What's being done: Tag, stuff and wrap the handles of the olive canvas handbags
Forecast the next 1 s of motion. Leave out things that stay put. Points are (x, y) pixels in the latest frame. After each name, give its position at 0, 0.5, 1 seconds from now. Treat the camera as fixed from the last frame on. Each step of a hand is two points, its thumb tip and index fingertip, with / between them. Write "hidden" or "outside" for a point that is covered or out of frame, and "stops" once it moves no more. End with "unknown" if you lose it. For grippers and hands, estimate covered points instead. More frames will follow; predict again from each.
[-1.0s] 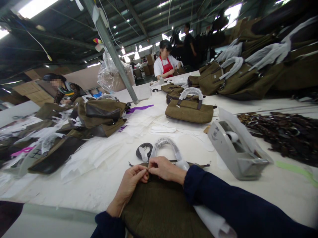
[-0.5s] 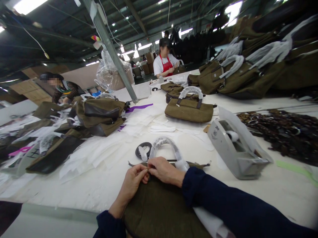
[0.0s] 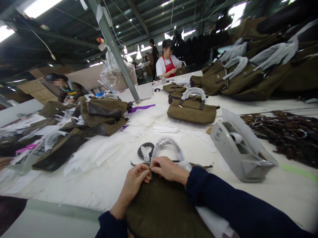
olive canvas handbag: (163, 208) (159, 193) (160, 191)

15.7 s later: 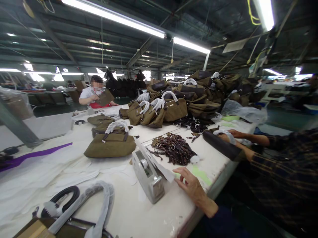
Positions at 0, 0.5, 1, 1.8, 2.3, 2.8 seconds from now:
olive canvas handbag: (57, 229) outside outside outside outside hidden
coiled black strap: (62, 202) (62, 202) (62, 202) (62, 202) (97, 205) (96, 217)
right hand: (178, 179)/(173, 173) (177, 200)/(175, 189) (100, 223)/(95, 215) (99, 226)/(94, 222) (97, 220)/(92, 219) (91, 230)/(88, 229)

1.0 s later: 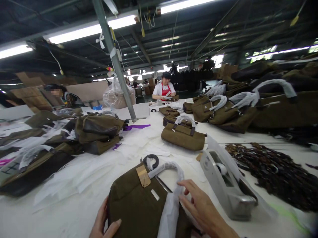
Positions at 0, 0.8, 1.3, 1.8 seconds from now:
olive canvas handbag: (143, 205) (127, 192) (119, 202) (123, 212)
coiled black strap: (151, 162) (151, 162) (170, 178) (172, 186)
left hand: (116, 210)/(109, 194) (134, 191)/(138, 180) outside (108, 195)/(115, 196)
right hand: (182, 195)/(178, 186) (180, 196)/(175, 190) (174, 190)/(171, 186) (175, 194)/(173, 192)

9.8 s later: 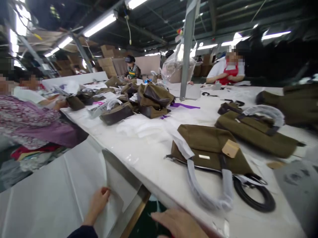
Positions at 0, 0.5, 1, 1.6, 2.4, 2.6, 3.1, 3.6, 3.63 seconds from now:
large sheet of stuffing paper: (62, 195) (28, 233) outside (76, 231) (115, 201) (119, 199) (108, 199) (109, 193) (111, 192)
left hand: (109, 190)/(109, 194) (103, 207)/(106, 203) (135, 227)/(138, 224) outside (62, 214)/(56, 220) (74, 206)/(76, 208) (106, 198)/(111, 194) (122, 213)/(127, 201) (122, 212)/(127, 200)
right hand: (158, 237)/(150, 218) (123, 208)/(122, 201) unknown

